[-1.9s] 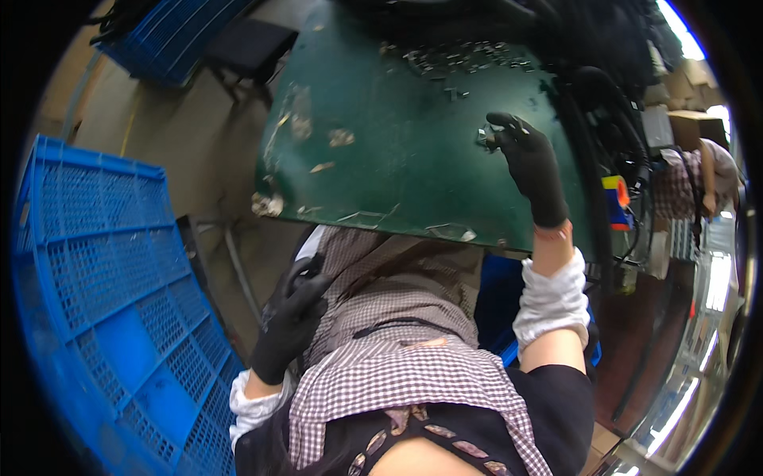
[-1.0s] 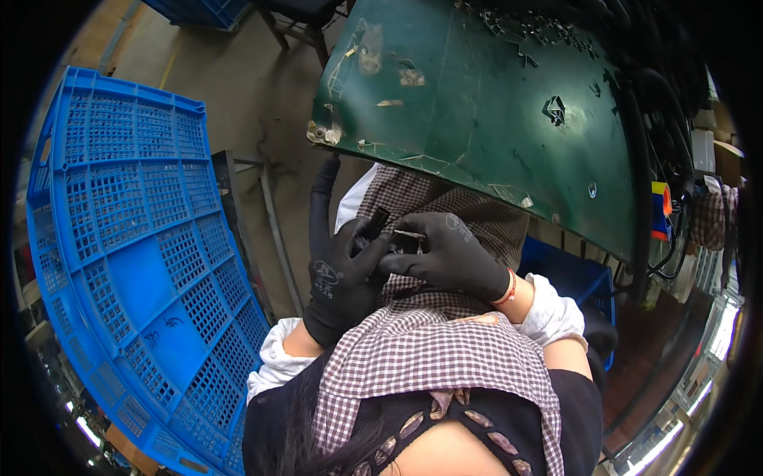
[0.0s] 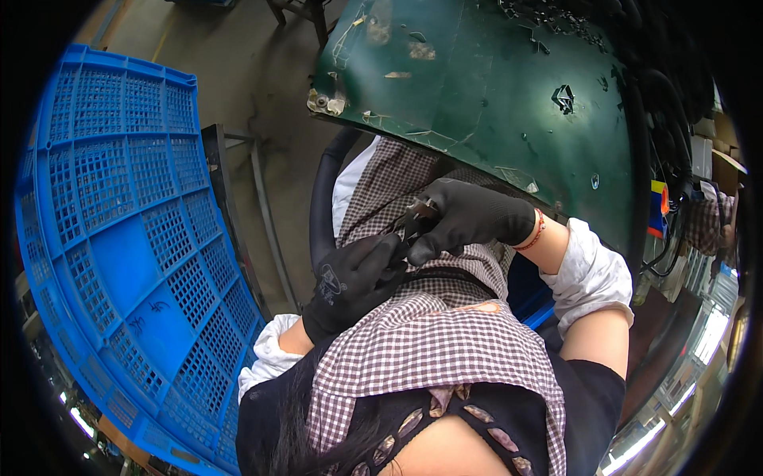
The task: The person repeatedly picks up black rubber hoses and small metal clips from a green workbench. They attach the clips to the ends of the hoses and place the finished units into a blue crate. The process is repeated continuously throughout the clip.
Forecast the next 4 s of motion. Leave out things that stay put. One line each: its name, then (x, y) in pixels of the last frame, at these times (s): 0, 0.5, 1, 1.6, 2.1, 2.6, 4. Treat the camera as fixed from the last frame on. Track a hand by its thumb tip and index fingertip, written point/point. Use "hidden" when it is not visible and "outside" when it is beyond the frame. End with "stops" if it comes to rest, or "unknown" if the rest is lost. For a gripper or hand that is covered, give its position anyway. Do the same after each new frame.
black foam-covered curved hose: (321, 208) (323, 208) (324, 209) (320, 198) (410, 27) (653, 274) hidden
flat metal strip tool: (435, 208) (421, 226) (484, 209) (546, 186) (561, 183) (611, 361) (605, 131)
left hand: (397, 276)/(391, 237) (396, 275)/(393, 239) (402, 270)/(393, 234) (289, 231)/(273, 207) (318, 61)/outside (583, 166)/(574, 109) (567, 23)/(571, 5)
right hand: (414, 260)/(414, 247) (410, 257)/(407, 248) (454, 240)/(445, 234) (488, 206)/(485, 193) (493, 187)/(493, 163) (616, 316)/(630, 304) (596, 92)/(596, 90)

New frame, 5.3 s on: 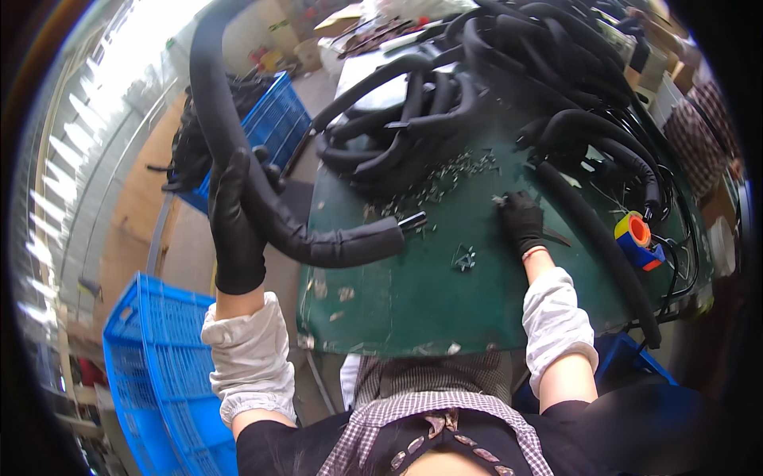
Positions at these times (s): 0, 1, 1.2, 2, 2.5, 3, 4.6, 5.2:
black foam-covered curved hose: (238, 167) (355, 445) (340, 429) (326, 401) (327, 401) (325, 397) (336, 401) (336, 398)
flat metal strip tool: (534, 226) (411, 393) (415, 396) (400, 388) (386, 398) (384, 405) (389, 403) (414, 388)
small metal spring clip: (498, 200) (386, 394) (386, 397) (369, 400) (376, 398) (372, 404) hidden hidden
left hand: (238, 159)/(254, 150) (340, 426)/(340, 411) (371, 445)/(360, 412) (369, 415)/(367, 405) (376, 409)/(372, 403) (377, 412)/(368, 404) (382, 446)/(368, 423) (379, 439)/(363, 416)
right hand: (502, 200)/(507, 199) (395, 395)/(387, 387) (398, 398)/(390, 391) (373, 399)/(382, 396) (360, 406)/(374, 394) (365, 416)/(373, 410) (384, 425)/(390, 423) (393, 407)/(388, 400)

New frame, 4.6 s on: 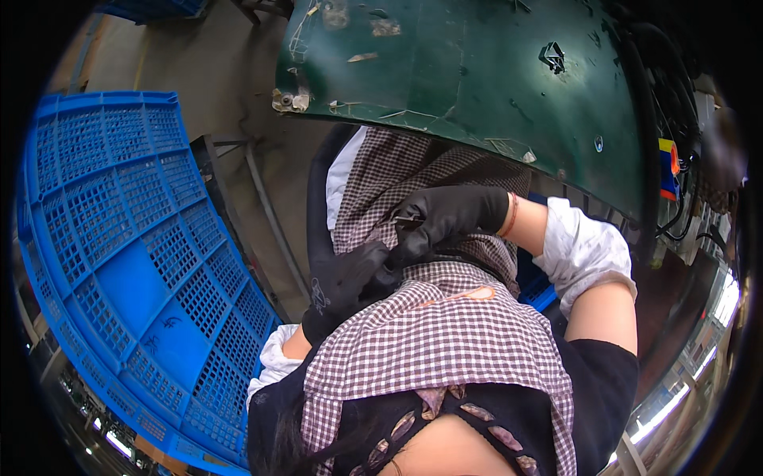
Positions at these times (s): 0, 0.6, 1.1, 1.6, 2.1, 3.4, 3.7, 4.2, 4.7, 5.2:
black foam-covered curved hose: (317, 214) (317, 208) (314, 215) (316, 219) (256, 280) (336, 213) (335, 193) (323, 184) (318, 197) (316, 198)
flat metal strip tool: (417, 220) (485, 202) (486, 189) (484, 176) (410, 179) (584, 102) (581, 92) (429, 190) (404, 211) (441, 180)
small metal spring clip: hidden hidden hidden hidden hidden (544, 49) (550, 43) (405, 197) (387, 211) (418, 196)
left hand: (401, 291)/(383, 253) (393, 279)/(376, 240) (397, 279)/(387, 246) (394, 280)/(384, 240) (215, 332)/(165, 302) (352, 237)/(331, 188) (359, 229)/(365, 193) (378, 227)/(370, 200) (386, 236)/(379, 213) (396, 247)/(377, 201)
right hand: (411, 257)/(414, 254) (443, 228)/(434, 216) (432, 245)/(431, 236) (446, 222)/(435, 208) (397, 202)/(393, 176) (547, 61)/(545, 59) (559, 55)/(558, 56) (407, 216)/(420, 207) (383, 237)/(398, 221) (413, 218)/(422, 207)

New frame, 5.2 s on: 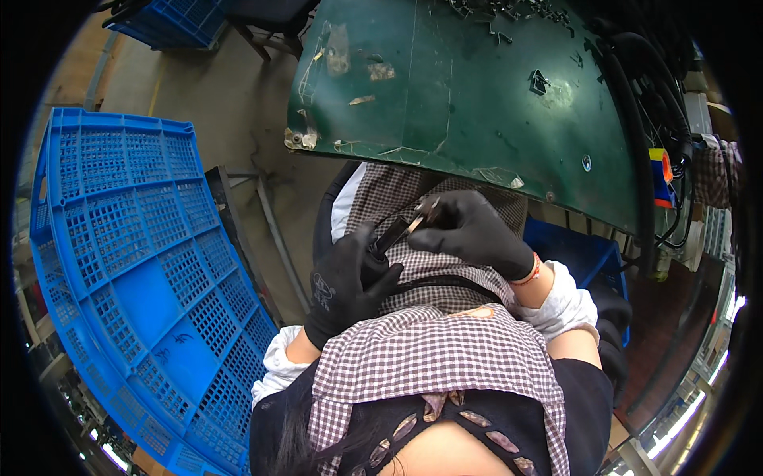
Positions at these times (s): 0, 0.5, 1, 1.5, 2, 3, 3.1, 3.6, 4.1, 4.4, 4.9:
black foam-covered curved hose: (323, 226) (323, 240) (324, 241) (325, 237) (324, 235) (259, 245) (206, 233) (486, 160) (651, 339) (589, 359) (604, 352)
flat metal strip tool: (434, 208) (428, 208) (405, 227) (474, 210) (471, 205) (499, 183) (465, 178) (554, 221) (640, 362) (644, 345) (648, 320)
left hand: (396, 272)/(377, 229) (394, 271)/(381, 245) (386, 280)/(380, 255) (388, 276)/(373, 252) (391, 276)/(377, 254) (216, 274)/(205, 255) (171, 295)/(162, 273) (38, 231)/(94, 136) (463, 147)/(483, 147) (442, 147)/(463, 150) (472, 160)/(481, 162)
right hand: (409, 243)/(418, 233) (410, 241)/(416, 236) (395, 252)/(407, 257) (433, 238)/(438, 230) (439, 241)/(436, 233) (445, 223)/(445, 199) (421, 217)/(426, 200) (492, 232)/(503, 211) (658, 329)/(663, 335) (618, 349)/(618, 367) (647, 308)/(651, 313)

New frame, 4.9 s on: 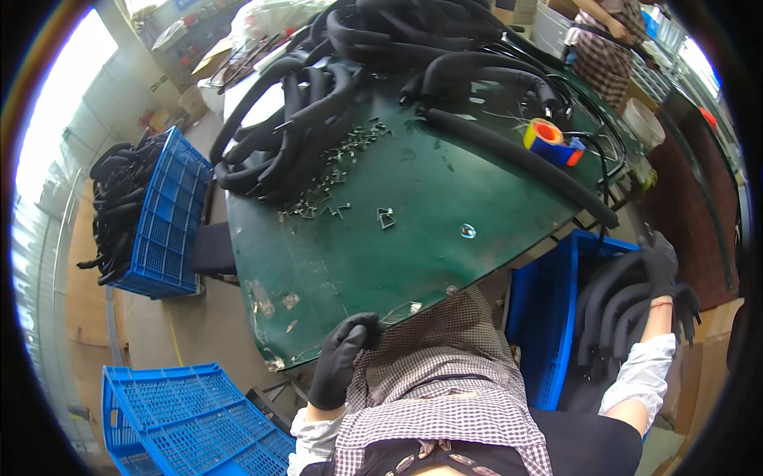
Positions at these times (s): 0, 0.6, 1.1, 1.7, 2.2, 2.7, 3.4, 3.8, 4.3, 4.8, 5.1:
black foam-covered curved hose: (244, 106) (244, 106) (257, 90) (172, 60) (144, 414) (312, 421) (318, 409) (311, 407) (305, 400) (310, 399) (315, 404)
flat metal strip tool: (653, 248) (425, 163) (424, 162) (424, 163) (414, 184) (398, 351) (379, 356) (368, 384) (368, 383) (375, 346) (376, 354)
small metal spring clip: hidden hidden (385, 148) (385, 144) (392, 178) (383, 374) (368, 374) (361, 402) (358, 397) (359, 372) (360, 376)
left hand: (359, 327)/(374, 317) (326, 277)/(321, 258) (252, 119)/(237, 96) (182, 95)/(173, 89) (121, 403)/(111, 380) (288, 407)/(295, 403) (357, 421)/(338, 399) (362, 408)/(350, 397) (367, 408)/(352, 396) (379, 413)/(347, 397) (381, 419)/(353, 402)
right hand: (642, 242)/(651, 239) (393, 149)/(398, 140) (395, 152)/(398, 148) (395, 149)/(395, 144) (397, 180)/(397, 180) (378, 369)/(370, 372) (360, 368)/(362, 367) (358, 399)/(361, 393) (358, 408)/(365, 398) (362, 383)/(361, 374) (369, 389)/(357, 376)

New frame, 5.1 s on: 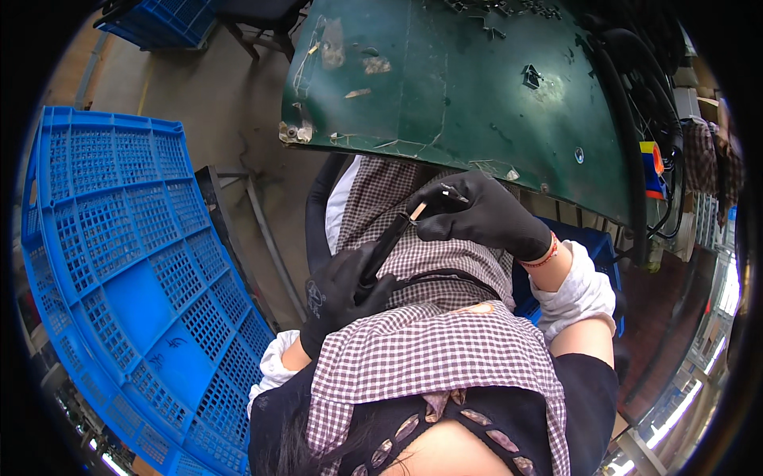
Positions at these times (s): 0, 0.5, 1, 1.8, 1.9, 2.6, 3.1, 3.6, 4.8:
black foam-covered curved hose: (316, 220) (315, 228) (317, 230) (318, 234) (317, 235) (239, 298) (354, 302) (430, 288) (389, 288)
flat metal strip tool: (459, 198) (434, 210) (417, 235) (480, 199) (479, 200) (471, 161) (506, 147) (593, 146) (501, 205)
small metal spring clip: (417, 212) (414, 241) (403, 253) hidden hidden hidden hidden hidden hidden
left hand: (393, 281)/(372, 241) (392, 293)/(380, 266) (384, 295)/(370, 272) (390, 295)/(379, 270) (389, 292)/(378, 267) (162, 363)/(166, 347) (147, 307)/(154, 281) (267, 222)/(223, 161) (301, 209)/(279, 173)
right hand: (422, 236)/(409, 210) (420, 260)/(412, 250) (411, 253)/(398, 245) (442, 252)/(435, 247) (439, 252)/(432, 247) (418, 177)/(409, 141) (479, 147)/(460, 136) (575, 151)/(564, 156) (475, 198)/(463, 197)

